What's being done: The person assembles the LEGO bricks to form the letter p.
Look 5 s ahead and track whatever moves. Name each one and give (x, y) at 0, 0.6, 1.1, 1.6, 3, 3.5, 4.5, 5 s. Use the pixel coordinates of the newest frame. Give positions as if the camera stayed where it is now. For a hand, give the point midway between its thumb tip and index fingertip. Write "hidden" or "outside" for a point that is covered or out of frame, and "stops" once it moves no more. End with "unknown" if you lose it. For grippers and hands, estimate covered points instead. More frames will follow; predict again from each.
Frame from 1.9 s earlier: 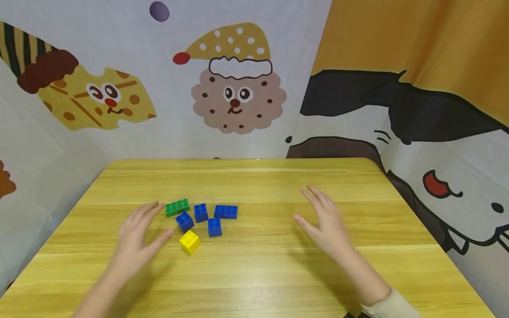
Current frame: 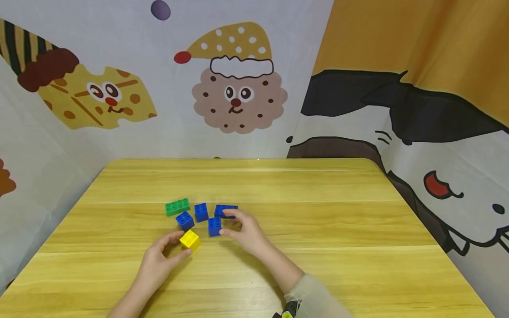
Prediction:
yellow square LEGO brick: (190, 240) (190, 240) (191, 240) (197, 237) (241, 228) (255, 226) (269, 222) (276, 223)
blue square LEGO brick: (215, 227) (215, 226) (215, 227) (223, 228) (264, 233) (272, 235) (277, 236) (277, 239)
left hand: (188, 243) (187, 242) (188, 242) (194, 239) (239, 230) (254, 228) (268, 223) (275, 224)
right hand: (221, 222) (216, 224) (216, 225) (224, 225) (266, 236) (274, 237) (280, 237) (280, 237)

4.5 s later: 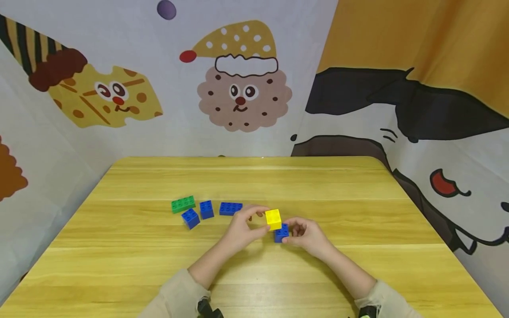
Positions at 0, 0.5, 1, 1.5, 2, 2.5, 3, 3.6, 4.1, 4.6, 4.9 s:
yellow square LEGO brick: (274, 220) (280, 220) (282, 223) stops
left hand: (272, 220) (279, 221) (282, 223) (283, 225) (283, 226) (283, 226) (281, 224) (263, 224) (240, 217) (212, 199) (194, 192)

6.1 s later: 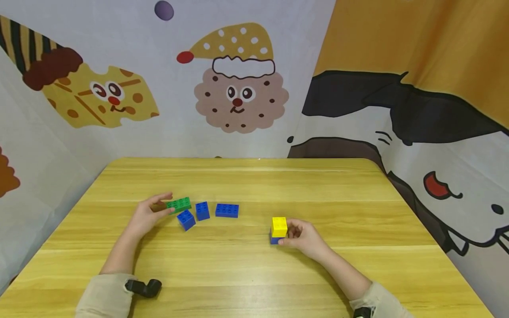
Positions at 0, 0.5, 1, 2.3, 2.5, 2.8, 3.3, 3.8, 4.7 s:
green rectangular LEGO brick: (179, 205) (179, 205) (178, 204) (189, 191) (194, 190) (203, 193) (226, 199) (241, 207) (272, 213)
left hand: (173, 201) (174, 206) (174, 206) (184, 193) (189, 193) (199, 195) (222, 201) (238, 209) (269, 215)

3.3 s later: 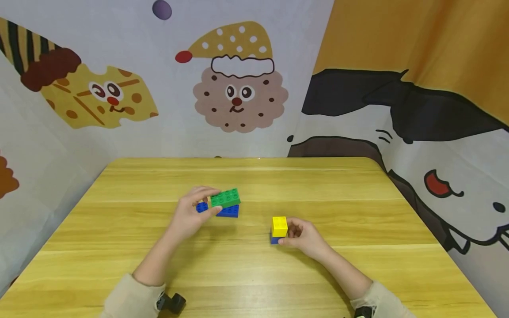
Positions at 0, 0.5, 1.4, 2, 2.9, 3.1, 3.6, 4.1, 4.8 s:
green rectangular LEGO brick: (225, 199) (240, 207) (272, 213) (283, 217) (286, 219) stops
left hand: (222, 201) (238, 209) (269, 215) (281, 218) (285, 221) stops

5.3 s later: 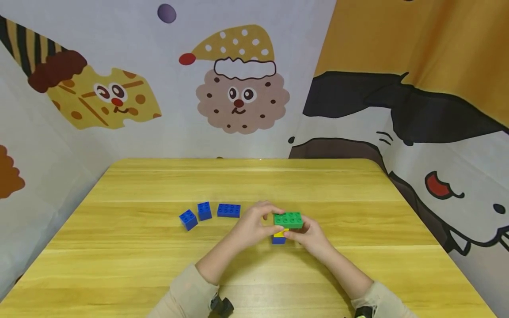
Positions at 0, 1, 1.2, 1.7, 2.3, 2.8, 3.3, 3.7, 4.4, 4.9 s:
left hand: (287, 222) (288, 223) (288, 223) (286, 220) (262, 216) (230, 215) (203, 215) (196, 213) (191, 218) (190, 219)

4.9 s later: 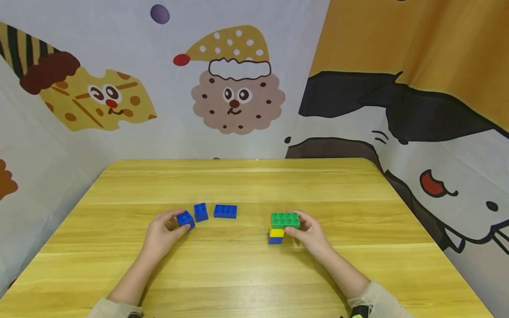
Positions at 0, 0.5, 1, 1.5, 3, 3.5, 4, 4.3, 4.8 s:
blue square LEGO brick: (185, 220) (193, 219) (213, 217) (235, 216) (277, 212) stops
left hand: (187, 220) (193, 219) (214, 216) (237, 215) (284, 210) stops

